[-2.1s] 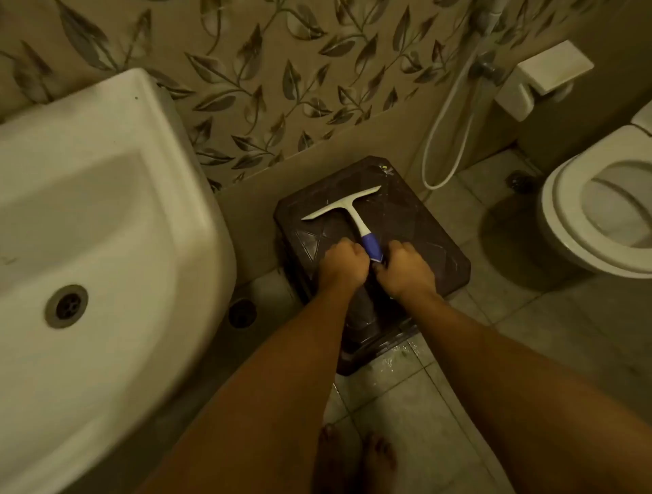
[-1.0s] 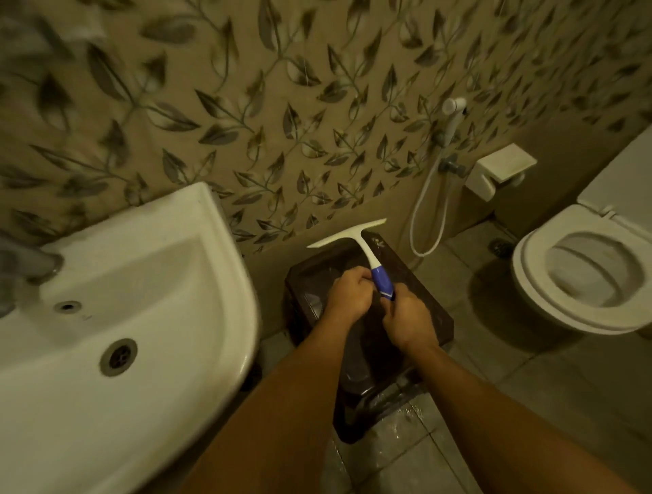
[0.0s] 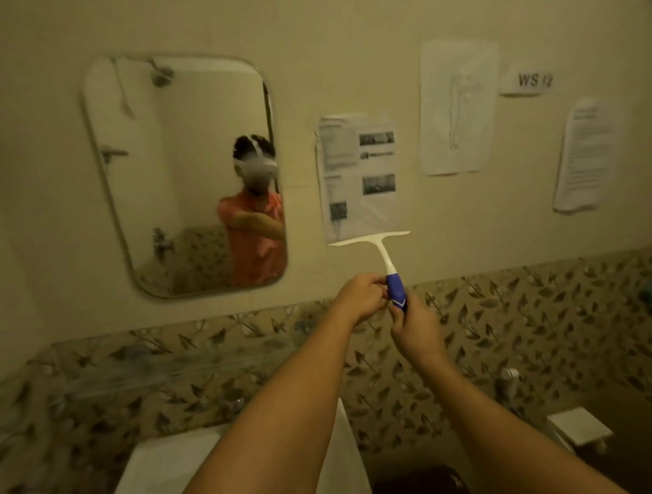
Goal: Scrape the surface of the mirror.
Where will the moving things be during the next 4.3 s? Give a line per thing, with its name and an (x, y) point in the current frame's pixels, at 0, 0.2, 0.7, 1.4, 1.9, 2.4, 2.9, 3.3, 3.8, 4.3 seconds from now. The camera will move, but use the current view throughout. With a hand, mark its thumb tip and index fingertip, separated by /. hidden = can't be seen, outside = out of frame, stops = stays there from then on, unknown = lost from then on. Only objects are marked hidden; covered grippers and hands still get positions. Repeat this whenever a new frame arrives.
white squeegee with blue handle: (389, 265) (350, 223) (253, 136) (231, 87) (225, 86) (225, 96) (226, 98) (228, 108) (231, 124) (234, 144)
left hand: (380, 298)/(394, 291) (331, 254)/(351, 246) (229, 164)/(256, 161) (166, 131)/(166, 116) (157, 150)/(141, 118) (170, 162)/(141, 119) stops
right hand: (392, 305)/(395, 302) (351, 262)/(356, 261) (252, 182)/(264, 167) (231, 129)/(246, 114) (223, 125)/(243, 107) (223, 136)/(245, 115) (226, 139)/(247, 115) (226, 149)/(247, 126) (227, 164)/(250, 141) (228, 186)/(253, 163)

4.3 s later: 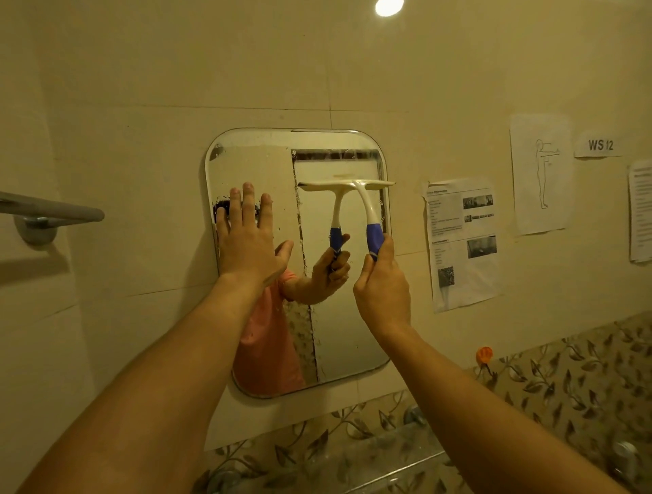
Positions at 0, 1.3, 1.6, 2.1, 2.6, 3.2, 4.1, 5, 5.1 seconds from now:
white squeegee with blue handle: (371, 214) (366, 167) (369, 182) (371, 198) (375, 227) (379, 251) (380, 269) (384, 302) (384, 306)
left hand: (290, 238)/(261, 191) (290, 237)/(261, 189) (291, 238)/(261, 190) (292, 240)/(261, 190) (292, 240)/(262, 190) (291, 242)/(262, 191) (291, 243)/(263, 192) (294, 278)/(280, 230) (294, 277)/(279, 230)
right hand: (365, 259)/(390, 233) (364, 204)/(385, 164) (369, 214)/(388, 179) (371, 229)/(390, 196) (377, 259)/(395, 226) (380, 286)/(399, 253) (382, 306)/(400, 271) (384, 340)/(401, 305) (385, 345)/(402, 309)

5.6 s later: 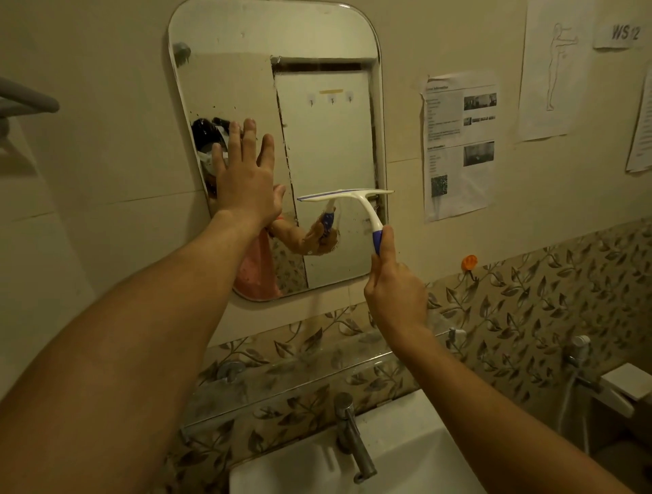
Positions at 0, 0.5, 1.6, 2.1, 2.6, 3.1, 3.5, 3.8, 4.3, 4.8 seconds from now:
white squeegee with blue handle: (375, 222) (379, 240) (383, 272) (382, 275) (381, 285) (383, 308) (403, 317) (412, 301) (384, 236) (267, 25)
left hand: (282, 183)/(263, 130) (282, 183)/(263, 130) (281, 183)/(263, 130) (281, 184)/(263, 131) (288, 203)/(279, 157) (292, 217)/(283, 170) (293, 218)/(282, 171) (291, 217)/(282, 169) (262, 181)/(250, 137) (223, 191)/(189, 130)
right hand: (374, 260)/(394, 227) (378, 278)/(398, 244) (384, 312)/(404, 277) (383, 318)/(402, 281) (381, 323)/(401, 289) (386, 352)/(402, 311) (407, 356)/(425, 323) (417, 341)/(432, 309) (382, 276)/(398, 245) (268, 76)/(290, 28)

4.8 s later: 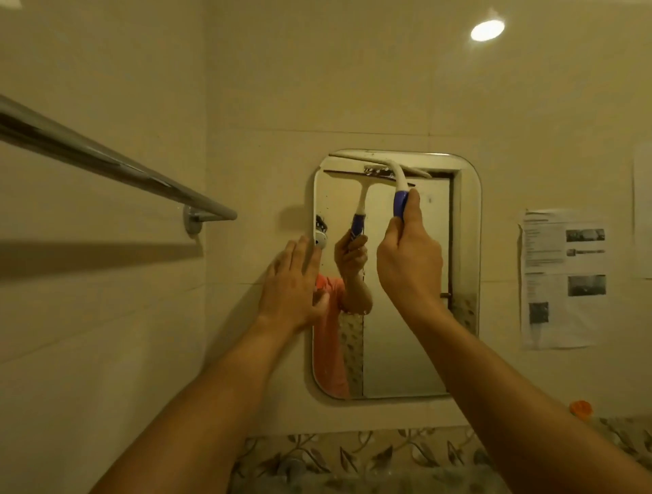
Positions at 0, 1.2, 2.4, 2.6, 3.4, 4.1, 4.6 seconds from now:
white squeegee with blue handle: (401, 184) (383, 169) (381, 212) (380, 219) (380, 244) (381, 260) (381, 264)
left hand: (329, 290)/(315, 240) (343, 320)/(334, 265) (343, 315)/(336, 262) (344, 316)/(335, 264) (321, 290)/(316, 275) (313, 204)/(320, 189) (343, 201)/(338, 180)
right hand: (395, 218)/(417, 186) (368, 209)/(398, 172) (364, 252)/(395, 214) (362, 259)/(395, 221) (362, 286)/(397, 248) (368, 304)/(398, 266) (366, 307)/(399, 271)

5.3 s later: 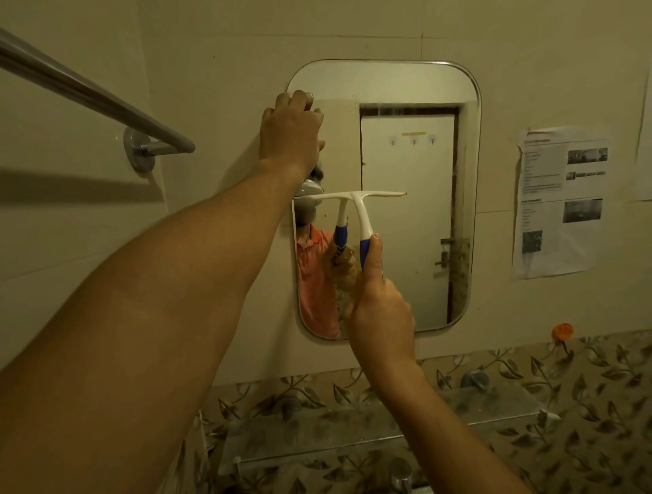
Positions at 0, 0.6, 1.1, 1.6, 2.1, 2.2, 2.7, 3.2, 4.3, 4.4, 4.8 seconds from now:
white squeegee with blue handle: (365, 228) (366, 261) (366, 262) (365, 275) (362, 303) (362, 307) (363, 336) (365, 362) (388, 410) (396, 401) (417, 175)
left hand: (318, 136)/(311, 107) (317, 137)/(311, 108) (340, 162)/(323, 123) (341, 202)/(332, 155) (342, 199)/(333, 153) (342, 199)/(333, 153) (339, 202)/(332, 153) (338, 201)/(332, 153) (339, 202)/(331, 154) (339, 202)/(332, 156) (312, 216)/(298, 183)
right hand: (357, 282)/(386, 236) (358, 317)/(389, 271) (361, 318)/(390, 272) (363, 333)/(388, 286) (363, 364)/(385, 316) (361, 366)/(387, 320) (362, 397)/(384, 349) (363, 425)/(391, 380) (386, 481)/(406, 418) (390, 463)/(414, 406) (410, 224)/(433, 183)

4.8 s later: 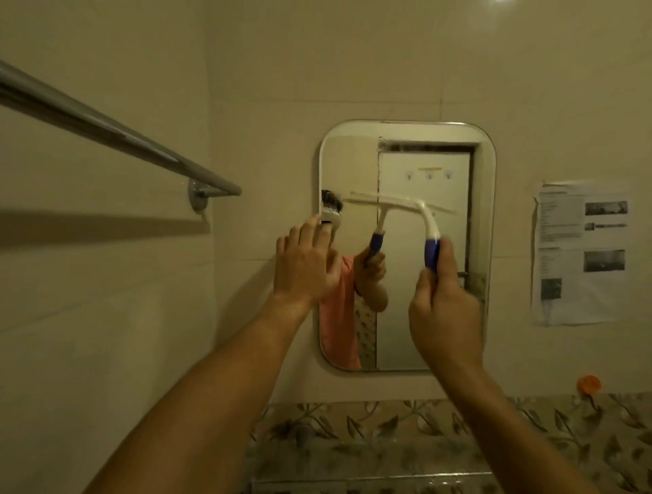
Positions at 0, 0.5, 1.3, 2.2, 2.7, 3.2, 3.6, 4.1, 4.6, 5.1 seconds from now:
white squeegee with blue handle: (431, 228) (393, 142) (383, 143) (374, 178) (370, 202) (366, 227) (365, 236) (364, 256) (361, 276) (359, 308)
left hand: (337, 254)/(327, 225) (375, 331)/(374, 285) (365, 329)/(374, 290) unknown
right hand: (423, 270)/(445, 235) (381, 179)/(410, 145) (365, 187)/(399, 144) (359, 224)/(389, 180) unknown

